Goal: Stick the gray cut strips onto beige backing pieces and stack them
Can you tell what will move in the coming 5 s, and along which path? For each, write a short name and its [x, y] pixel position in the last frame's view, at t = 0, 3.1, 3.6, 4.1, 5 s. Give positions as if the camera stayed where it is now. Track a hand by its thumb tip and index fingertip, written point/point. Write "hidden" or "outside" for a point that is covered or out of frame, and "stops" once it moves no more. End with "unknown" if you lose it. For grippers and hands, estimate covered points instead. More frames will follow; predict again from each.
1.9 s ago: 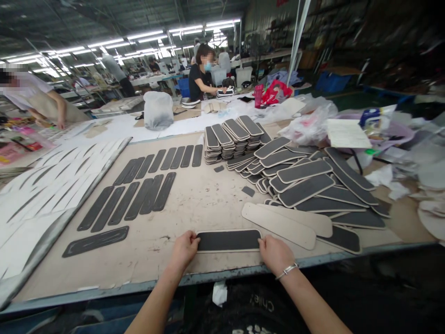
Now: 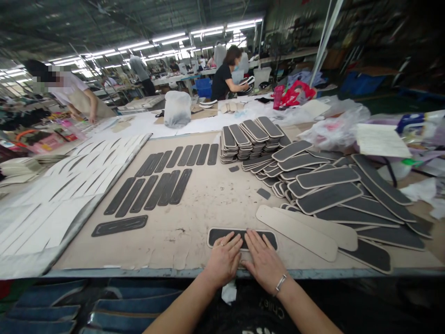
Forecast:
gray cut strip: [242, 239] hidden hidden [327, 182] [327, 182]
beige backing piece: [242, 241] hidden hidden [327, 184] [327, 184]
gray cut strip: [120, 225] [120, 225] [116, 227] [140, 222] [224, 249]
beige backing piece: [296, 232] [296, 232] [296, 232] [229, 240] [234, 237]
left hand: [240, 255]/[245, 241] [164, 219]/[164, 219] [141, 227]/[143, 225] [135, 227]/[139, 227] [187, 248]/[188, 246]

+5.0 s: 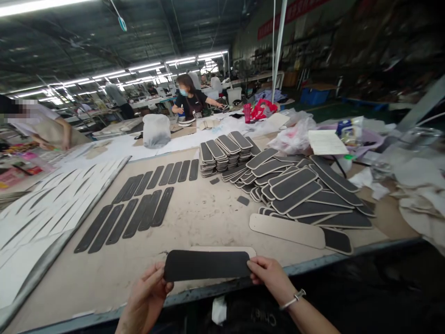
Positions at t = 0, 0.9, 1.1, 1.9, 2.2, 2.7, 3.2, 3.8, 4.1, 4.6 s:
gray cut strip: [207, 264] [220, 259] [219, 260] [219, 257] [220, 257] [220, 259] [217, 258] [222, 256] [222, 257] [218, 262]
beige backing piece: [216, 250] [224, 262] stops
left hand: [165, 270]/[167, 268] [189, 258]/[188, 264] [189, 259]/[187, 264] [191, 258]/[188, 264] [191, 258]/[187, 265] [191, 259]/[186, 266] [189, 269]/[195, 260] [191, 268]/[196, 259] [193, 268]/[198, 259] [238, 285]/[231, 254]
right hand: [248, 262]/[249, 270] [252, 258]/[256, 258] [252, 258]/[256, 258] [253, 258]/[255, 256] [254, 257]/[255, 257] [253, 258]/[256, 257] [254, 257]/[257, 258] [207, 289]/[210, 254] [237, 288]/[239, 254] [244, 287]/[245, 259]

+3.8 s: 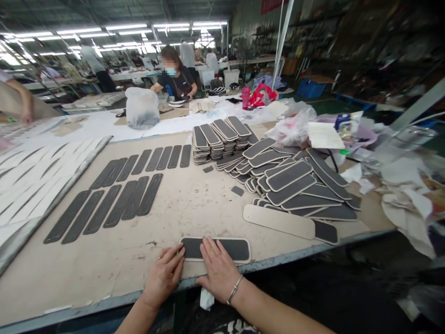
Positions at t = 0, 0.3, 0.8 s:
left hand: [181, 261]/[187, 251] [183, 260]/[189, 251] [230, 278]/[224, 247]
right hand: [198, 281]/[202, 246] [229, 279]/[232, 246] [235, 277]/[238, 251]

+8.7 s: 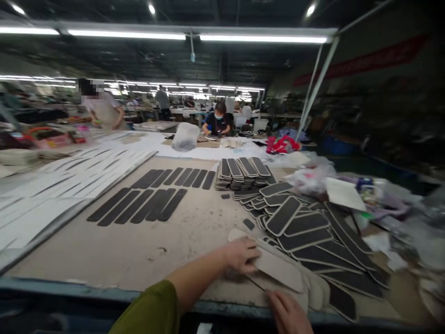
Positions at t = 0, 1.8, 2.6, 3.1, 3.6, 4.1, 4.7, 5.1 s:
gray cut strip: [172, 204] [172, 203] [218, 285] [224, 277] [226, 267] stops
beige backing piece: [268, 260] [220, 269] [236, 262] [236, 262] [229, 265] [222, 266] [225, 263] [225, 264]
stack of beige backing pieces: [282, 276] [271, 255] stops
left hand: [258, 273]/[263, 258] [167, 220]/[166, 223] [184, 277]/[178, 282] [188, 263]/[186, 273] [202, 254]/[195, 256] [197, 258]/[195, 258] stops
right hand: [277, 309]/[266, 294] [257, 282]/[256, 272] [248, 267]/[238, 265] [257, 298]/[256, 311] [256, 283]/[258, 296] stops

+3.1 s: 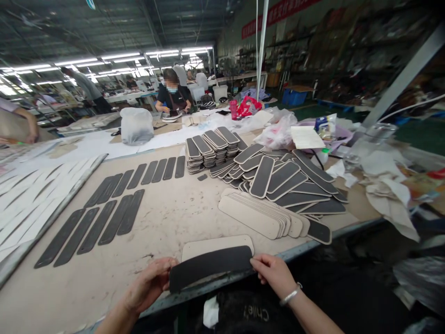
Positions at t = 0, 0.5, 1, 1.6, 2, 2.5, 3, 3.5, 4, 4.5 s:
gray cut strip: [211, 264] [214, 249] [213, 252] [214, 249] [214, 250] [214, 251] [212, 250] [214, 249] [211, 250] [210, 252]
beige backing piece: [217, 247] [211, 251] [206, 254] [209, 249] [209, 251] [207, 253] [206, 250] [209, 248] [208, 249] [203, 253]
left hand: [172, 265]/[174, 275] [190, 246]/[184, 250] [187, 250]/[185, 252] [186, 249]/[186, 250] [186, 250]/[185, 250] [184, 253]/[182, 249] [182, 254]/[188, 247] [183, 253]/[192, 249] [182, 254]/[186, 244] [225, 271]/[216, 241]
right hand: [252, 260]/[255, 270] [249, 246]/[253, 256] [249, 247]/[256, 258] [250, 247]/[255, 256] [249, 247]/[255, 257] [247, 249]/[255, 259] [249, 249]/[257, 257] [204, 278]/[202, 247] [237, 267]/[237, 241] [237, 270]/[237, 243]

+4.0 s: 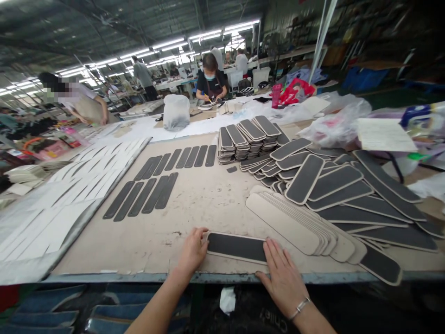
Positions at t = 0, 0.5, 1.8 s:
left hand: [206, 240]/[211, 232] [247, 271]/[241, 238] unknown
right hand: [260, 270]/[264, 243] [259, 273]/[263, 245] [261, 253]/[266, 228]

